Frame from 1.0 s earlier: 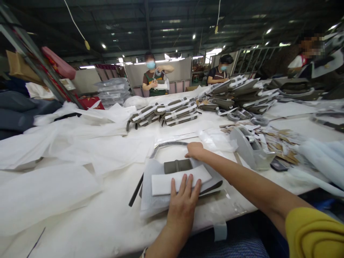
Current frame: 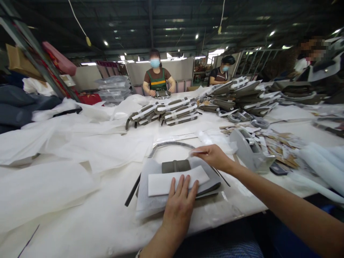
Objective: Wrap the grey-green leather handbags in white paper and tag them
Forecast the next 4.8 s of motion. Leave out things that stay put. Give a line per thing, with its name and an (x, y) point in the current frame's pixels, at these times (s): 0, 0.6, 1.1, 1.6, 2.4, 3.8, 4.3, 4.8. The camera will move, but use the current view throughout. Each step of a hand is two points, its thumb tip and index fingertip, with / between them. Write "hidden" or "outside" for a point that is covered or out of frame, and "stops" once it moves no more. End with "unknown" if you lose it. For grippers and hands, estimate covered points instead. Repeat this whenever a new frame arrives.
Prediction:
small translucent paper strip: (192, 156) (204, 190) (200, 180) (200, 180) (202, 175) stops
right hand: (193, 155)/(190, 155) (213, 203)/(202, 195) (192, 174)/(187, 165) (189, 168)/(190, 164) (219, 210)/(209, 203) (223, 219)/(216, 210) (213, 192)/(200, 183) (219, 203)/(209, 195)

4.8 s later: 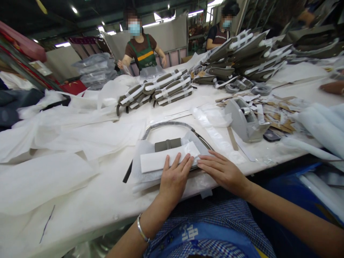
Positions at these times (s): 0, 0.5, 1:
right hand: (207, 173)/(197, 168) (211, 190)/(201, 188) (220, 198)/(208, 199)

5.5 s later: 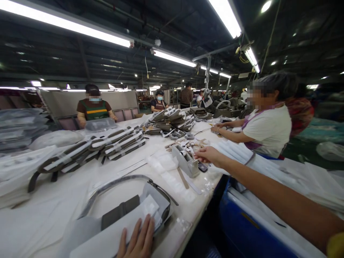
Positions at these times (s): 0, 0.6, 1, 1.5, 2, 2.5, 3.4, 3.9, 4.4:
piece of clear tape: (195, 156) (198, 164) (201, 167) (204, 176) (198, 198) (156, 216) (149, 222) (148, 219) hidden
right hand: (192, 153)/(196, 156) (199, 162)/(200, 165) (201, 165)/(202, 172) (204, 174)/(205, 178) (202, 198)/(199, 197) (162, 224)/(166, 211) (160, 226)/(157, 215) (155, 218)/(156, 215) unknown

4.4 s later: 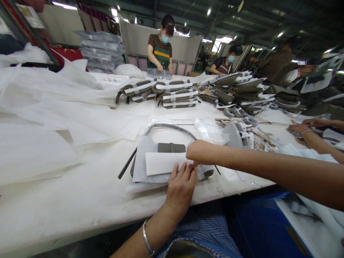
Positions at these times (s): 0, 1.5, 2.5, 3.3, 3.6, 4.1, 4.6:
grey-green handbag with white wrap and foam pad: (171, 163) (171, 163) (176, 154) (170, 148) (170, 148) (170, 147) (171, 144)
small translucent paper strip: (194, 160) (194, 160) (197, 150) (191, 133) (191, 133) (191, 132) (188, 130)
piece of clear tape: hidden (199, 170) (203, 158) hidden hidden hidden hidden
left hand: (195, 176)/(197, 170) (195, 177)/(197, 173) (156, 173)/(168, 163) (154, 169)/(154, 155) (154, 169)/(155, 156) (154, 169)/(154, 156) (153, 167)/(149, 153)

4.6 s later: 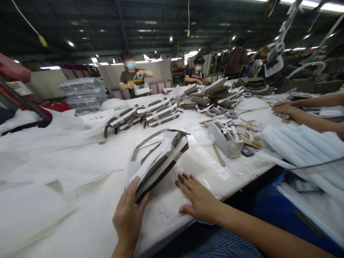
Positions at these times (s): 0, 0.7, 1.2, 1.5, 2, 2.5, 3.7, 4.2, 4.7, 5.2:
grey-green handbag with white wrap and foam pad: (159, 161) (170, 166) (175, 180) (176, 179) (177, 181) (180, 173) (182, 178) (183, 175) stops
small translucent paper strip: (170, 143) (185, 152) hidden hidden hidden (195, 162) (194, 161) (198, 163) stops
small translucent paper strip: hidden hidden (155, 159) (157, 160) (148, 156) (163, 188) (171, 197) (169, 195) stops
left hand: (144, 191)/(136, 179) (157, 192)/(159, 180) (171, 210)/(175, 198) (172, 211)/(176, 199) (169, 208)/(171, 193) (170, 209)/(169, 196) (170, 213)/(171, 198) (173, 212)/(170, 195) (174, 212)/(171, 195) (174, 211)/(174, 195)
right hand: (179, 209)/(177, 180) (178, 198)/(168, 195) (147, 159)/(152, 157) (147, 158)/(151, 159) (141, 158)/(144, 156) (173, 191)/(162, 197) (155, 179)/(156, 181) (193, 217)/(185, 212) (187, 226)/(184, 231) (191, 225)/(180, 223)

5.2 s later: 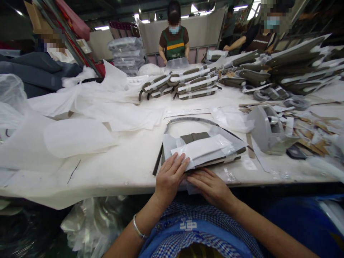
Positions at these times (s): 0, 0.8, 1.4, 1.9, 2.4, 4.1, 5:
grey-green handbag with white wrap and foam pad: (202, 150) (202, 148) (202, 149) (202, 149) (202, 149) (194, 151) (195, 149)
small translucent paper strip: (183, 158) (179, 149) stops
left hand: (185, 172)/(189, 160) (178, 165)/(188, 156) (179, 166)/(188, 157) (180, 167)/(186, 160) (178, 164)/(182, 161) (176, 163)/(184, 157) (177, 164)/(182, 154)
right hand: (197, 186)/(188, 182) (194, 188)/(185, 186) (195, 185)/(186, 183) (190, 158)/(185, 159) (183, 152)/(184, 153) (314, 127)/(308, 132) (292, 165)/(282, 160)

